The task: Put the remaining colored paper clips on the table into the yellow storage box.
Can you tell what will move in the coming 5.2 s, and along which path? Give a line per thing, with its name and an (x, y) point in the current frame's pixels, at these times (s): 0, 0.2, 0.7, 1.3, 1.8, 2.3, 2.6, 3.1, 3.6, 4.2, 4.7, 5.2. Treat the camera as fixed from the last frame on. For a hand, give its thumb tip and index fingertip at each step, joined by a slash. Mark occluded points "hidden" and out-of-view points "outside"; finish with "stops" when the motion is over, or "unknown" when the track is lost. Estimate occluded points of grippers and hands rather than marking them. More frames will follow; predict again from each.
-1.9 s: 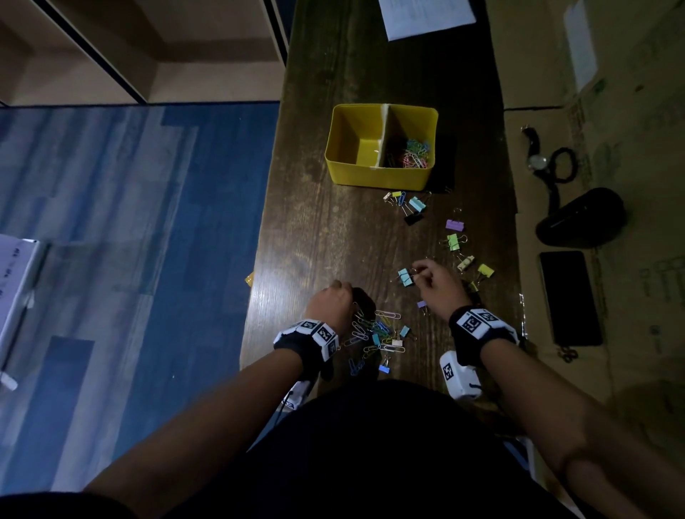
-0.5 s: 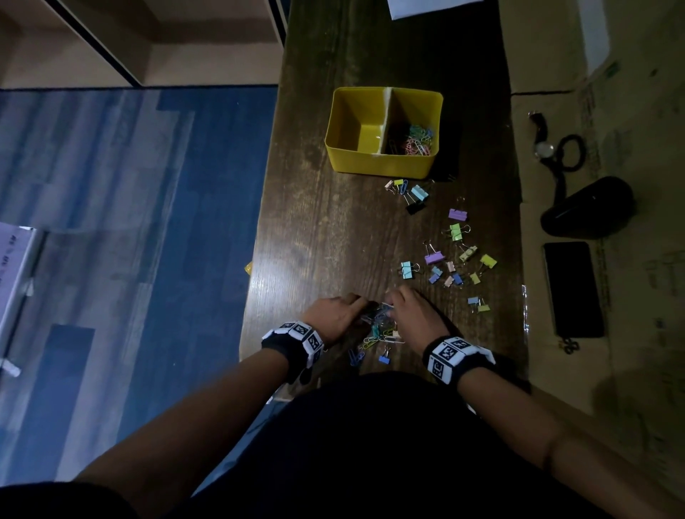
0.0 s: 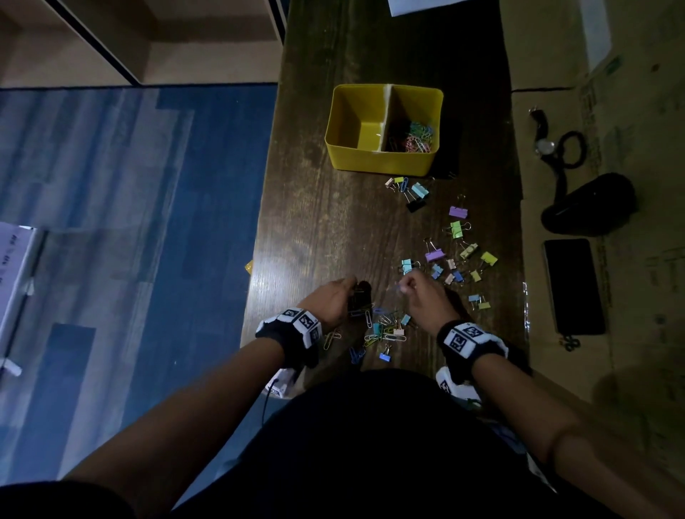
small light blue binder clip: (405, 319) (405, 319) (405, 319) (404, 320) (419, 312) (433, 305) (441, 301) stops
left hand: (352, 298)/(352, 290) (346, 283)/(352, 280) (354, 283)/(348, 295) (367, 297)/(369, 303) (372, 302)/(360, 304) (372, 321)/(382, 301) (370, 319)/(365, 305) (351, 300)/(346, 302) (370, 307)/(360, 296) (362, 298)/(355, 278) (358, 291)/(349, 280) (352, 294)/(347, 288)
right hand: (406, 289)/(402, 286) (418, 274)/(403, 272) (418, 281)/(406, 290) (405, 310)/(413, 323) (413, 312)/(436, 324) (424, 308)/(445, 321) (404, 313)/(397, 308) (393, 331)/(394, 308) (395, 323)/(398, 310) (408, 312)/(401, 296) (429, 289)/(435, 300) (415, 288)/(427, 291)

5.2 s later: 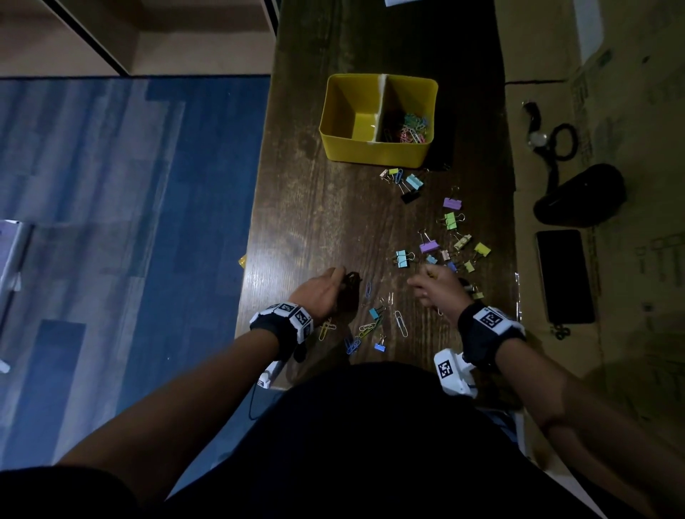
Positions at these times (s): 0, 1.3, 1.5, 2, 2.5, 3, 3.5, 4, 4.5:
left hand: (347, 285)/(342, 279) (343, 283)/(338, 273) (339, 270)/(338, 258) (352, 264)/(342, 286) (359, 281)/(340, 271) (357, 279)/(349, 269) (379, 149)/(374, 149) (404, 77)/(400, 94) (357, 230)/(356, 227)
right hand: (410, 279)/(421, 281) (404, 320)/(410, 317) (399, 320)/(401, 308) (419, 319)/(399, 308) (412, 303)/(420, 316) (424, 323)/(424, 316) (398, 234)/(403, 238) (422, 84)/(414, 85) (397, 203)/(389, 199)

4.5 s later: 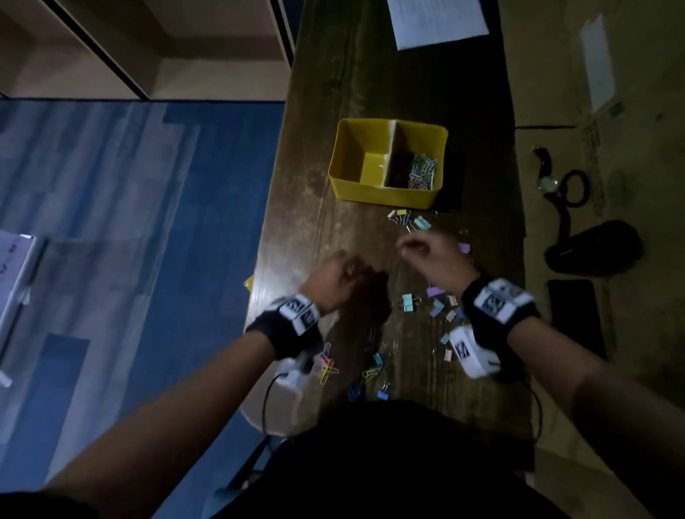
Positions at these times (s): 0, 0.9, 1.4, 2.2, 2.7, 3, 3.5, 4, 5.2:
small blue binder clip: (382, 395) (382, 395) (409, 398) hidden hidden (434, 369) stops
small teal binder clip: (378, 358) (427, 356) stops
bunch of pink and yellow paper clips: (326, 364) (326, 364) (326, 364) (326, 364) (326, 364) (326, 364) (326, 364) (326, 364) (319, 334)
left hand: (363, 276)/(362, 271) (357, 376)/(362, 360) (359, 391)/(360, 376) (332, 344)/(337, 343) (306, 349)/(309, 343) (295, 358)/(292, 349) (300, 348)/(298, 337) (301, 344)/(315, 333) (313, 332)/(314, 325)
right hand: (404, 251)/(396, 246) (433, 363)/(418, 348) (406, 398)/(403, 387) (396, 377)/(383, 368) (397, 369)/(373, 346) (361, 374)/(374, 354) (387, 374)/(378, 363) (407, 355)/(387, 347) (384, 351)/(379, 355)

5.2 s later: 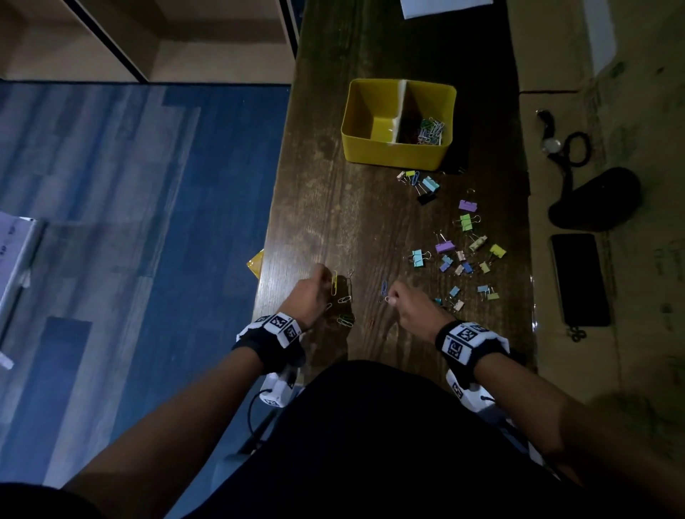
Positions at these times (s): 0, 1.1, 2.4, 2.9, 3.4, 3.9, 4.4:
left hand: (327, 285)/(328, 279) (314, 290)/(313, 294) (325, 274)/(327, 286) (347, 257)/(339, 266) (349, 272)/(339, 271) (339, 268)/(335, 263) (350, 280)/(341, 271)
right hand: (396, 302)/(392, 304) (383, 321)/(377, 318) (399, 273)/(400, 275) (407, 264)/(399, 275) (399, 287)/(412, 282) (400, 298)/(409, 295) (401, 302)/(408, 312)

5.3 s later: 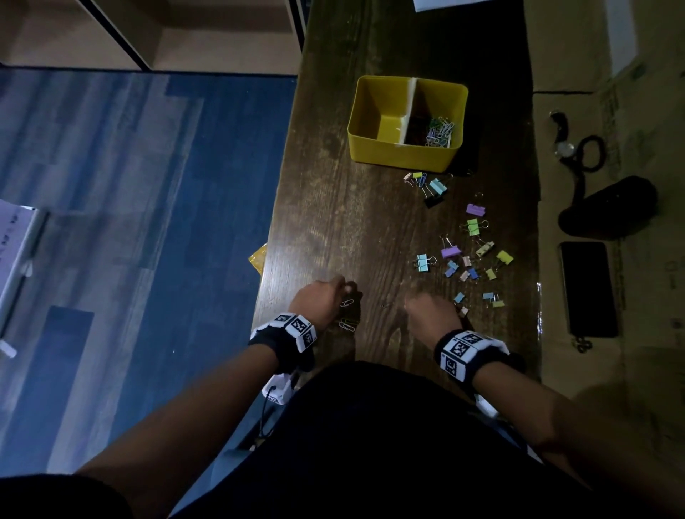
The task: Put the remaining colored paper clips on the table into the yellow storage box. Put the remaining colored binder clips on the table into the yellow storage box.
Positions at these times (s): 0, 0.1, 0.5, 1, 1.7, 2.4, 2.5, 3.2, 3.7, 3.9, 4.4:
left hand: (349, 285)/(340, 287) (355, 298)/(342, 289) (353, 300)/(344, 292) (371, 286)/(362, 295) (384, 312)/(379, 296) (329, 298)/(332, 320) (334, 299)/(326, 322) (353, 313)/(347, 303) (410, 119)/(408, 120) (429, 101)/(424, 111) (431, 121)/(436, 121)
right hand: (413, 311)/(408, 303) (409, 305)/(408, 301) (427, 278)/(427, 286) (409, 271)/(415, 295) (412, 297)/(410, 283) (385, 301)/(390, 303) (383, 301)/(388, 301) (404, 282)/(410, 294) (451, 114)/(441, 117) (448, 107)/(435, 105) (490, 152)/(481, 146)

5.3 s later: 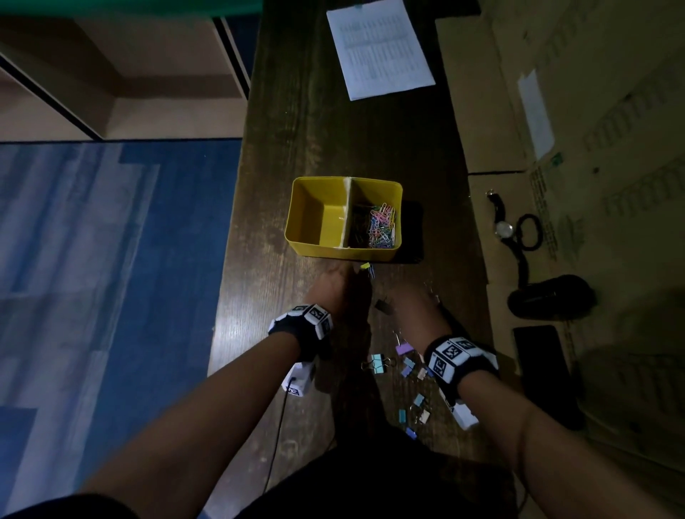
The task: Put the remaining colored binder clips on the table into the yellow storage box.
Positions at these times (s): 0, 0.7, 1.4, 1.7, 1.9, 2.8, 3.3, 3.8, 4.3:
purple binder clip: (426, 299) (426, 299) (426, 299) (430, 300) (429, 299) (361, 254) (323, 229) stops
black binder clip: (383, 306) (380, 312) hidden hidden hidden (348, 201) (316, 216) stops
green binder clip: (424, 320) (424, 320) (424, 320) (424, 320) (424, 320) (424, 320) (424, 320) (444, 318) (466, 316)
left hand: (357, 285)/(355, 269) (367, 281)/(363, 266) (366, 286)/(358, 272) (360, 286)/(351, 274) (354, 288)/(349, 278) (296, 195)/(301, 203) (397, 253)/(398, 254) (430, 296)/(432, 279) (410, 324)/(414, 300)
right hand: (407, 322)/(390, 293) (379, 318)/(379, 303) (429, 285)/(425, 284) (432, 287)/(447, 303) (415, 300)/(437, 302) (313, 202)/(321, 206) (447, 238)/(441, 223) (423, 340)/(417, 323) (458, 317)/(447, 315)

